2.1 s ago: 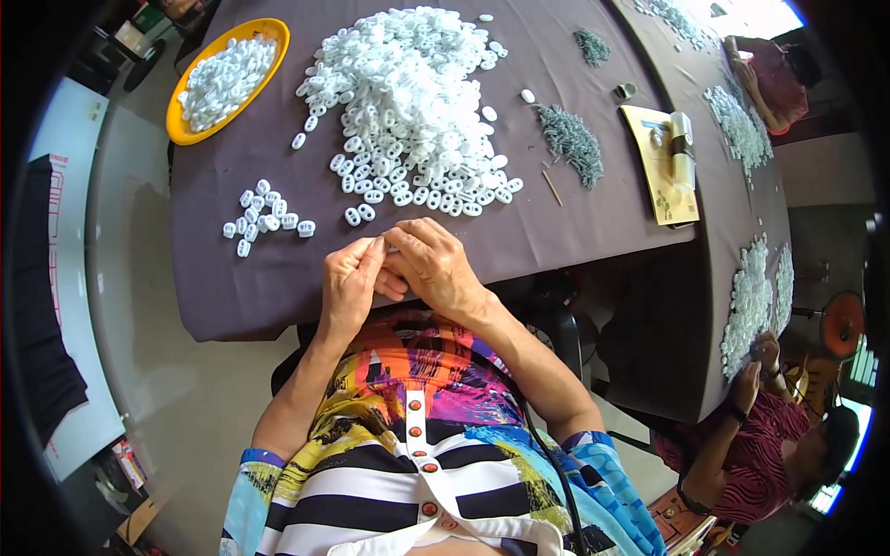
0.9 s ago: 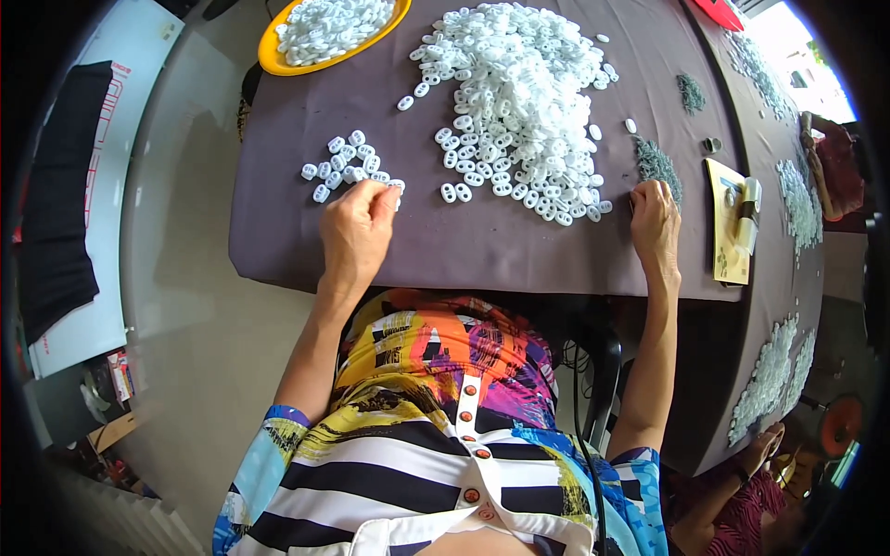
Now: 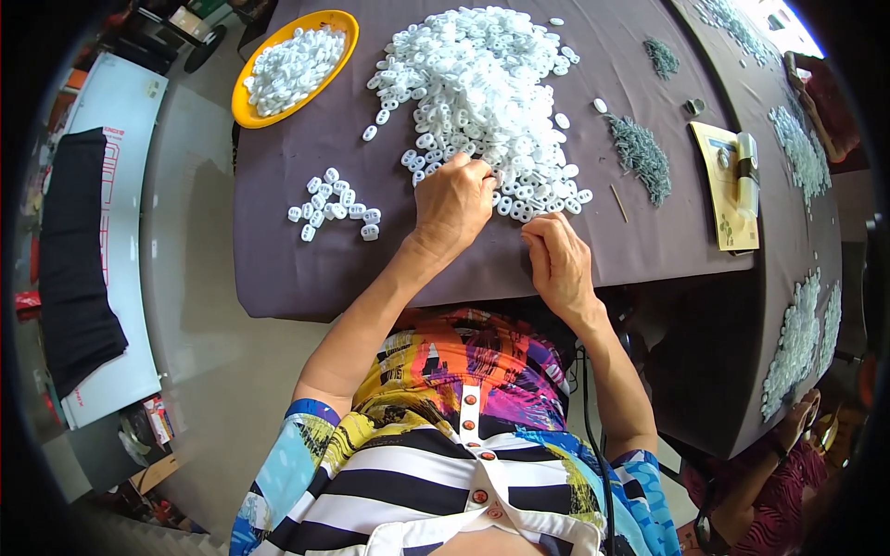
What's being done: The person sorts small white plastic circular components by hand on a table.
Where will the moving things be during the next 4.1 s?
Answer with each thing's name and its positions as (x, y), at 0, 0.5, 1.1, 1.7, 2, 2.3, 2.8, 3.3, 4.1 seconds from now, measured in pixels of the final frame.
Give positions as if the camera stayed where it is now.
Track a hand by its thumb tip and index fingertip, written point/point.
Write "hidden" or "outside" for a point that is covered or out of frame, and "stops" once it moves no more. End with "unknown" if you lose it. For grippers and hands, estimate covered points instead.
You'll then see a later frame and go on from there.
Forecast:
white oval plastic component: hidden hidden (484, 231) (483, 235) (483, 236) (482, 238) (480, 241) (482, 242) (429, 231)
left hand: (492, 180)/(486, 178) (494, 185)/(483, 182) (478, 227)/(480, 228) (478, 230)/(481, 228) (478, 231)/(481, 229) (478, 231)/(481, 229) (480, 232)/(480, 229) (478, 228)/(481, 227) (419, 224)/(424, 222)
right hand: (532, 233)/(533, 228) (530, 236)/(530, 227) (495, 225)/(493, 226) (492, 225)/(491, 212) (492, 225)/(489, 213) (492, 227)/(489, 217) (488, 229)/(486, 223) (492, 229)/(485, 228) (455, 217)/(456, 204)

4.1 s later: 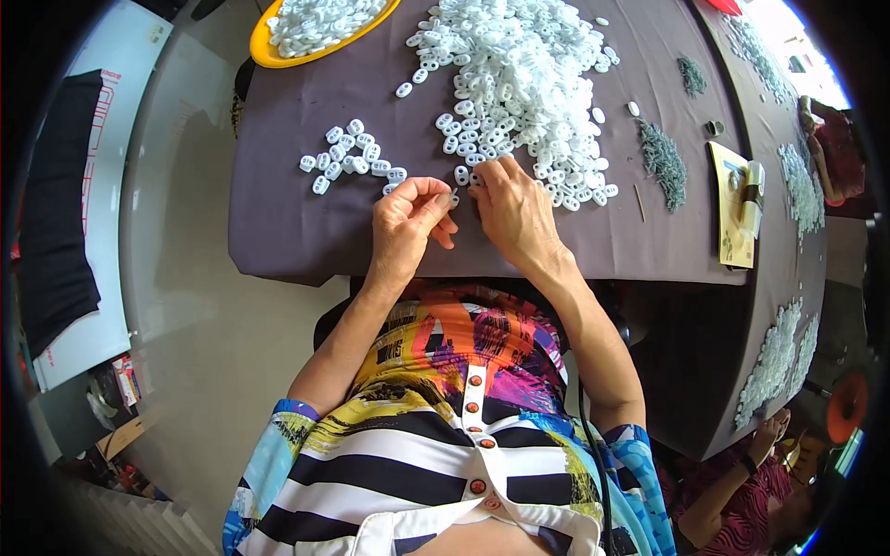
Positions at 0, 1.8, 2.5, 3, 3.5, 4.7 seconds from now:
white oval plastic component: (453, 200) (488, 207) (489, 208) (490, 206) (494, 194) (493, 203)
white two-hole plastic cap: (476, 178) (499, 193) (495, 194) (492, 198) (496, 191) hidden
left hand: (445, 192)/(449, 191) (485, 201)/(485, 200) (486, 202)/(486, 201) (486, 203)/(483, 200) (489, 190)/(482, 181) (487, 188)/(493, 201)
right hand: (479, 190)/(481, 177) (507, 196)/(504, 183) (501, 197)/(500, 189) (497, 204)/(495, 197) (489, 211)/(498, 187) (489, 217)/(493, 191)

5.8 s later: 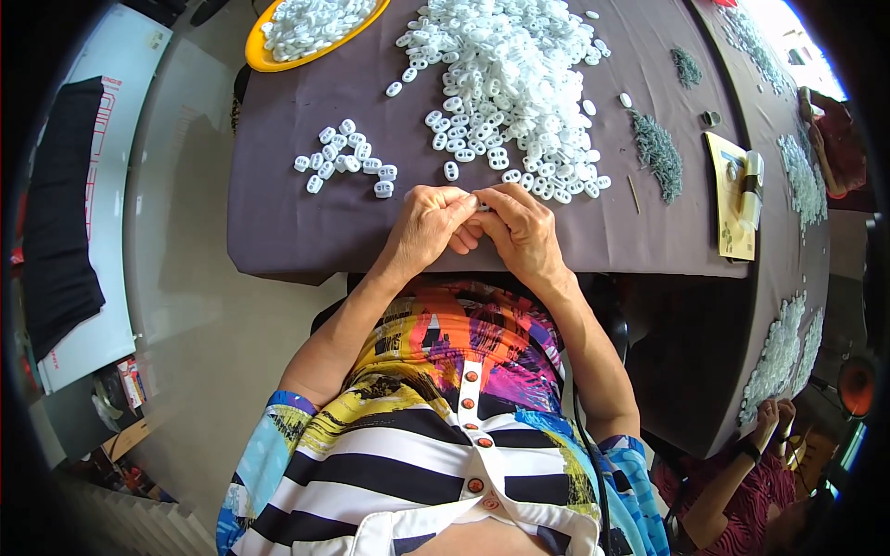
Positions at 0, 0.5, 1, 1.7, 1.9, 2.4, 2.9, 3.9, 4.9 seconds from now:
white oval plastic component: (483, 206) (480, 206) (473, 208) (414, 198) (405, 190) (399, 189) stops
left hand: (478, 194)/(480, 219) (473, 192)/(479, 218) (465, 198)/(475, 218) (410, 191)/(413, 197) (403, 188)/(405, 192) (447, 167)/(448, 165) (505, 137)/(501, 134) (500, 198)/(505, 191) (497, 205)/(501, 202)
right hand: (485, 214)/(480, 194) (483, 215)/(476, 195) (474, 218)/(473, 198) (648, 167)/(645, 161) (652, 167)/(650, 165) (651, 166)/(651, 165) (637, 183)/(638, 179) (512, 198)/(510, 198) (514, 201)/(507, 186)

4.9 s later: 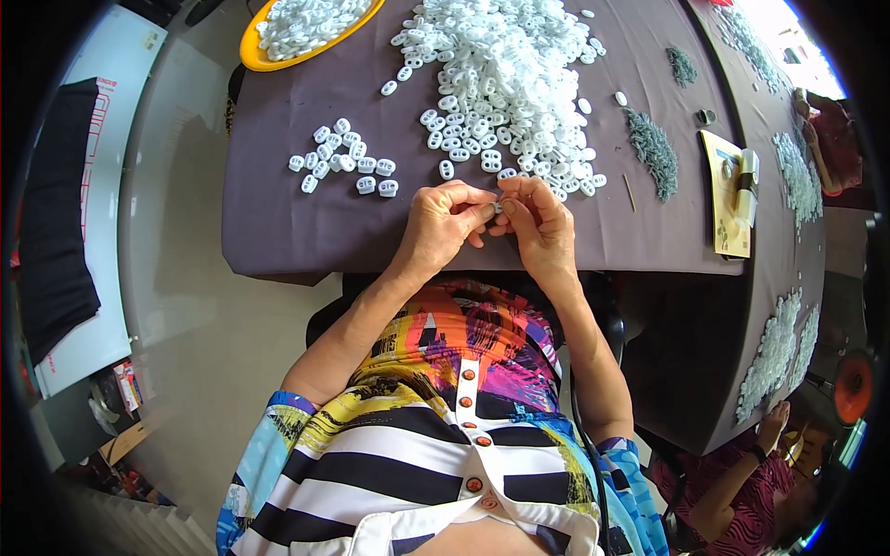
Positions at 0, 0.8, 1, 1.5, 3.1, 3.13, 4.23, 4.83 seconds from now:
white oval plastic component: (496, 207) (492, 212) (494, 208) (442, 197) (483, 211) (483, 211) (488, 197) (485, 201)
left hand: (492, 204)/(496, 201) (490, 202)/(491, 199) (491, 200)/(494, 194) (438, 195)/(442, 190) (475, 205)/(480, 206) (475, 205)/(480, 206) (481, 193)/(481, 195) (479, 182)/(483, 193)
right hand: (509, 200)/(502, 185) (503, 202)/(500, 189) (507, 201)/(503, 180) (471, 181)/(472, 170) (495, 198)/(493, 185) (495, 198)/(492, 185) (488, 206)/(488, 179) (484, 212)/(479, 178)

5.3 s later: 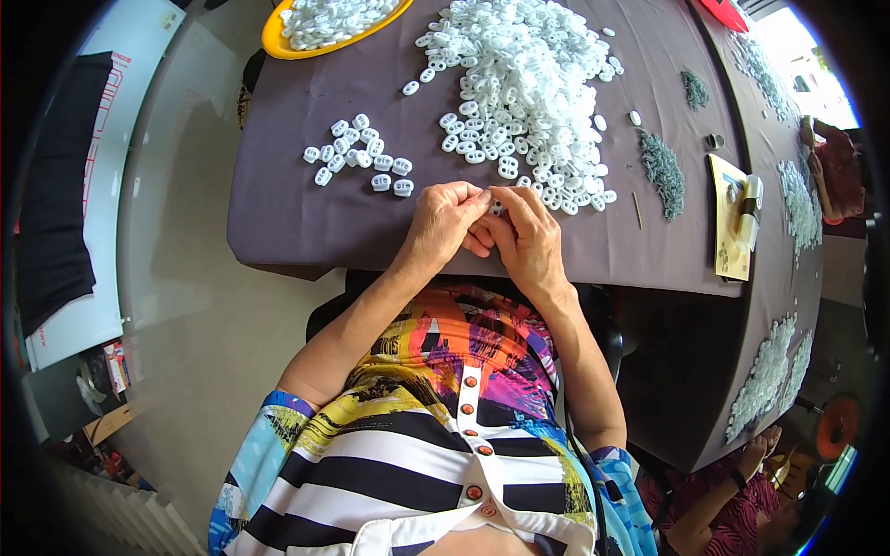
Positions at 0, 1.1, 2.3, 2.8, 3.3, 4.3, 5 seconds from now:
white oval plastic component: (498, 208) (490, 214) (488, 207) (491, 205) (486, 198) (460, 201) hidden
left hand: (490, 186)/(493, 208) (481, 199)/(495, 218) (480, 194)/(493, 210) (481, 195)/(493, 209) (475, 190)/(485, 203) (454, 186)/(458, 205) (433, 172)/(418, 135)

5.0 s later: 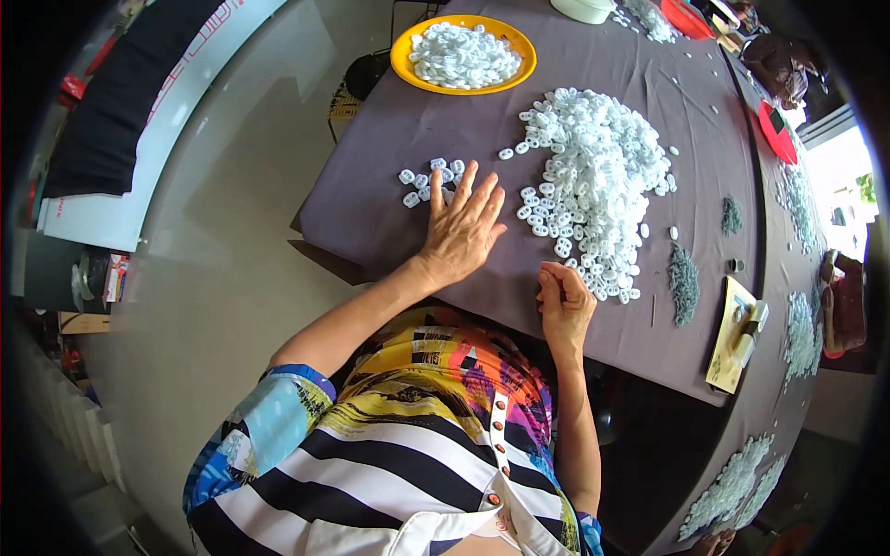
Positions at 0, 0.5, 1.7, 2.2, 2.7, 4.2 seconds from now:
small bunch of white plastic components: (434, 182) (399, 177) (401, 164) (403, 161) (407, 161) (419, 170)
left hand: (501, 228)/(500, 193) (449, 167)/(448, 152) (440, 176)/(443, 156) (442, 173)/(445, 156) (447, 179)/(452, 158) (528, 173)/(537, 167)
right hand: (544, 274)/(544, 268) (546, 271)/(546, 266) (669, 271)/(676, 259) (665, 286)/(672, 277) (662, 266)/(663, 263) (615, 273)/(618, 269)

